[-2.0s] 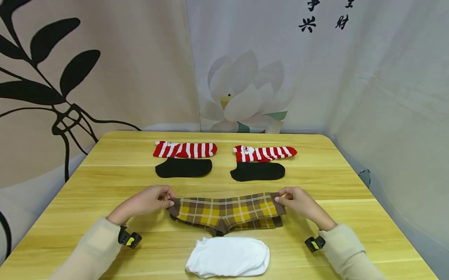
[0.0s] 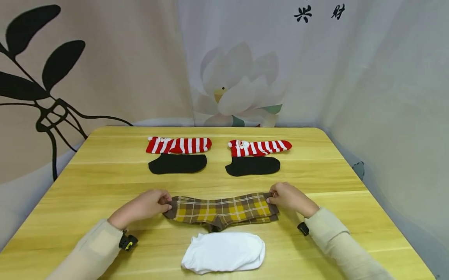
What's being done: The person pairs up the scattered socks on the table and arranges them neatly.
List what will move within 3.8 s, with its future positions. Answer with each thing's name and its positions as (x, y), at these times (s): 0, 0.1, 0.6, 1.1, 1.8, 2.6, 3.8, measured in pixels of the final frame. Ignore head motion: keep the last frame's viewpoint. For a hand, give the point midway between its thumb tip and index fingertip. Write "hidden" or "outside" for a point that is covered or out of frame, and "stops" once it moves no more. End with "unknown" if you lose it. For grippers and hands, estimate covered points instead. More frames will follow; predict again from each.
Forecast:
left hand: (168, 206) (168, 207) (167, 203) (156, 180) (146, 167) stops
right hand: (264, 200) (264, 201) (261, 195) (247, 172) (219, 158) (201, 160) (199, 164)

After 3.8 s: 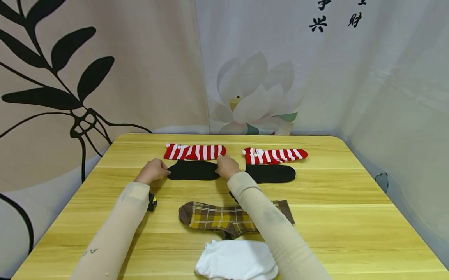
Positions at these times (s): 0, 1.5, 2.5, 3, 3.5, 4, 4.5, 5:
black ankle sock: (194, 170) (194, 171) (200, 169) (212, 170) (224, 174) (229, 184) (229, 187) (229, 189)
left hand: (164, 172) (166, 171) (170, 169) (183, 170) (195, 173) (198, 180) (198, 186) (196, 187)
right hand: (213, 170) (216, 169) (224, 166) (238, 168) (249, 174) (251, 183) stops

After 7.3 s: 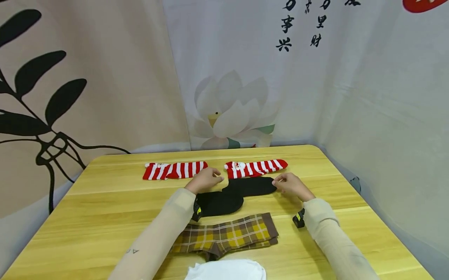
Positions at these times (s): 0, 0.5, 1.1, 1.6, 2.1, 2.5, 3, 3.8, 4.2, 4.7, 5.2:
black ankle sock: (250, 187) (251, 186) (252, 188) (252, 189) (252, 188) (251, 188) (251, 185) (244, 180) (234, 180) (220, 187) (210, 198)
left hand: (219, 177) (223, 189) (220, 190) (220, 191) (220, 190) (220, 190) (219, 185) (215, 179) (206, 180) (190, 187) (179, 197)
right hand: (269, 183) (270, 182) (272, 187) (272, 187) (272, 187) (272, 186) (272, 183) (268, 179) (261, 180) (248, 185) (237, 194)

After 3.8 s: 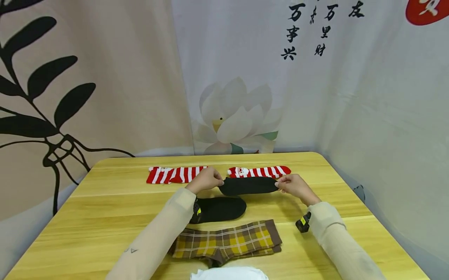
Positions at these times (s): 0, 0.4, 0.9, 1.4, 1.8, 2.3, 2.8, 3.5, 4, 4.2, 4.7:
black ankle sock: (248, 185) (239, 186) (225, 192) (215, 202) (213, 206) stops
left hand: (219, 184) (210, 184) (194, 191) (183, 201) (182, 205) (183, 208) (181, 211) (179, 205) (167, 195) (158, 189) (146, 180)
right hand: (272, 184) (265, 185) (252, 190) (241, 200) (237, 203) (238, 203) (239, 204) (242, 199) (244, 186) (242, 179) (226, 169)

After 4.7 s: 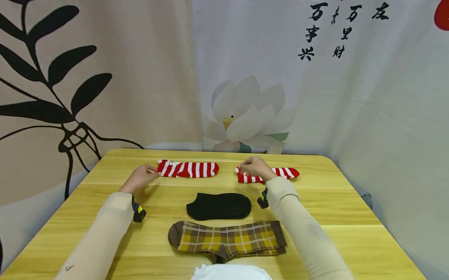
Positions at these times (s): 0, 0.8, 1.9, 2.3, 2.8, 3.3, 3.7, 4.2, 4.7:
red and white striped Santa sock: (187, 170) (188, 169) (188, 172) (189, 174) (192, 176) (201, 178) (208, 182) (218, 183) (222, 184)
left hand: (155, 172) (153, 168) (155, 175) (154, 176) (155, 177) (164, 178) (171, 179) (181, 181) (187, 182)
right hand: (235, 167) (215, 165) (211, 175) (212, 174) (217, 174) (226, 177) (234, 181) (244, 184) (250, 184)

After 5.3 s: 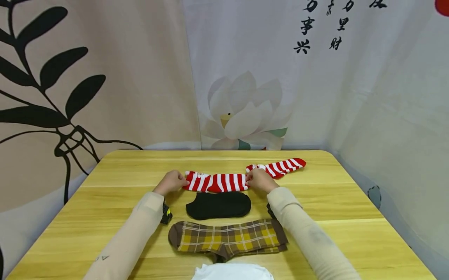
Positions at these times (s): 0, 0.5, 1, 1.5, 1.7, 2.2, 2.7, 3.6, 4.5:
red and white striped Santa sock: (276, 169) (276, 169) (276, 169) (276, 169) (276, 169) (276, 169) (276, 169) (281, 171) (286, 169)
left hand: (181, 184) (181, 184) (181, 185) (181, 185) (180, 182) (204, 165) (231, 166) (244, 172) (250, 167)
right hand: (243, 183) (242, 183) (242, 183) (251, 177) (264, 172) (290, 166) (301, 166) (302, 172) (310, 165)

